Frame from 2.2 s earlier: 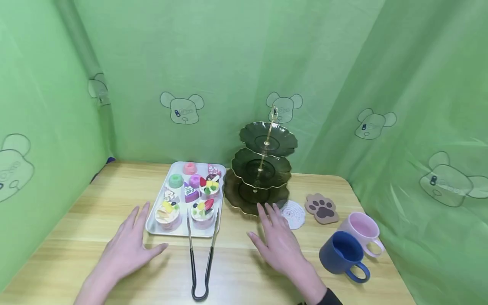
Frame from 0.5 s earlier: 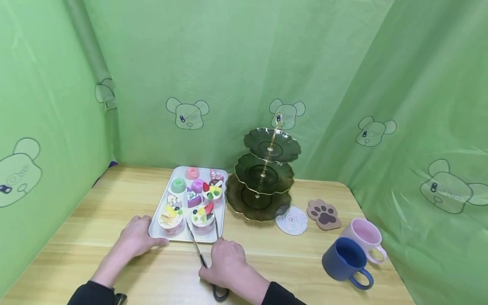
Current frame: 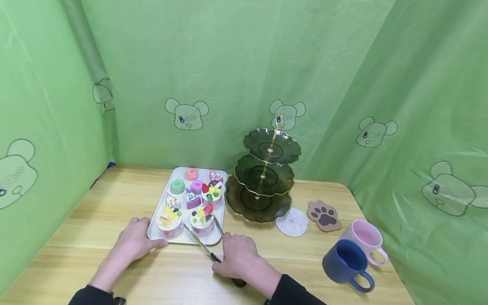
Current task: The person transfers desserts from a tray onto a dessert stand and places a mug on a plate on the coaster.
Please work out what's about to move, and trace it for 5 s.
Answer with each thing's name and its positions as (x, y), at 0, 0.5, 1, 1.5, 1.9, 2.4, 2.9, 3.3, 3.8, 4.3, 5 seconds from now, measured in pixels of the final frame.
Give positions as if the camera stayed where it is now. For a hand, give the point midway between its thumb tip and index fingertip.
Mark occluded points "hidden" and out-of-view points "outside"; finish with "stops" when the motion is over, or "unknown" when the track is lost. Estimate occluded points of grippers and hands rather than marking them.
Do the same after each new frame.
metal tongs with black handle: (214, 248) (214, 246) (215, 241) (220, 239) (241, 232) (268, 231) (280, 223) (282, 217) (284, 216) (288, 235) (241, 221)
fruit cupcake with strawberry and blueberry: (202, 221) (202, 221) (201, 220) (203, 218) (222, 207) (251, 206) (266, 202) (270, 200) stops
right hand: (224, 256) (222, 246) (224, 240) (228, 239) (247, 230) (272, 231) (284, 223) (286, 221) (288, 224) (291, 246) (247, 225)

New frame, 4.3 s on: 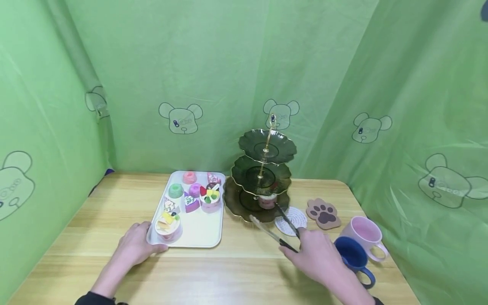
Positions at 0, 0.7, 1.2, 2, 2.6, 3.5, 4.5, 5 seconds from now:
metal tongs with black handle: (286, 235) (239, 222) (227, 213) (222, 210) (222, 212) (249, 221) (252, 214) (253, 209)
fruit cupcake with strawberry and chocolate: (210, 197) (210, 197) (210, 197) (211, 198) (208, 198) (231, 202) (237, 197) (241, 193)
right hand: (290, 245) (245, 226) (235, 221) (228, 220) (228, 222) (255, 230) (257, 221) (258, 215)

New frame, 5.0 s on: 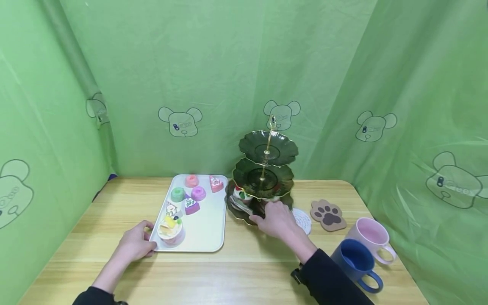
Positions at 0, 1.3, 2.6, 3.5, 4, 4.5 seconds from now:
metal tongs with black handle: (255, 212) (260, 217) (200, 245) (202, 243) (231, 236) (266, 233)
cupcake with yellow and orange toppings: (170, 230) (170, 230) (170, 230) (175, 226) (206, 214) (243, 210)
right hand: (260, 218) (267, 225) (208, 252) (207, 249) (237, 243) (270, 240)

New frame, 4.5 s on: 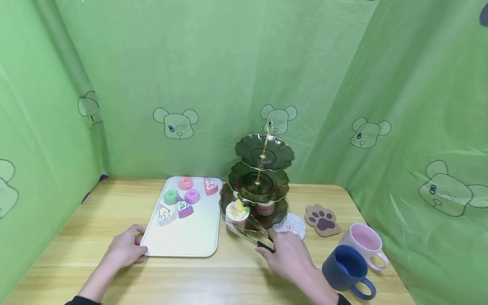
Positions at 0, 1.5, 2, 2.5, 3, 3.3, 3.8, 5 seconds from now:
metal tongs with black handle: (261, 238) (275, 227) (279, 230) (265, 239) (224, 230) (211, 226) (203, 223) (207, 225)
cupcake with yellow and orange toppings: (238, 213) (257, 207) stops
right hand: (265, 245) (280, 236) (285, 238) (270, 249) (231, 236) (218, 232) (211, 228) (214, 232)

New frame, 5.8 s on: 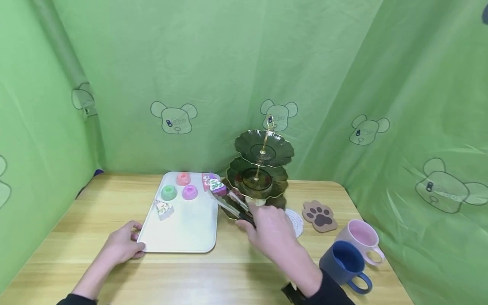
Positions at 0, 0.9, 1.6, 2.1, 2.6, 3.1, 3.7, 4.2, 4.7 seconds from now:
metal tongs with black handle: (242, 210) (296, 200) (287, 187) (286, 187) (294, 201) (243, 224) (221, 205) (217, 196) (216, 192)
purple cake slice: (218, 186) (276, 177) (270, 172) stops
right hand: (246, 216) (301, 210) (291, 197) (291, 197) (299, 213) (250, 230) (228, 210) (221, 201) (221, 198)

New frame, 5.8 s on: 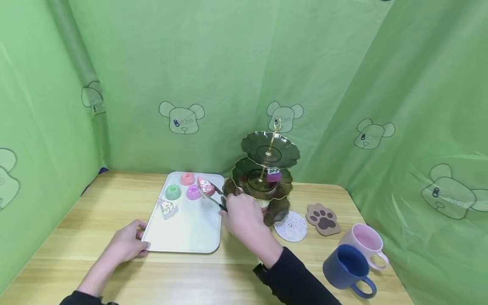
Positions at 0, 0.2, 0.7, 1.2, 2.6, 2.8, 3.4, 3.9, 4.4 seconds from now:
metal tongs with black handle: (222, 202) (230, 205) (265, 200) (276, 196) (268, 194) (255, 201) (196, 222) (186, 223) (186, 223)
pink cake slice: (206, 186) (211, 186) (244, 177) (257, 177) stops
right hand: (228, 210) (236, 211) (270, 205) (282, 204) (275, 193) (261, 201) (203, 222) (193, 227) (193, 228)

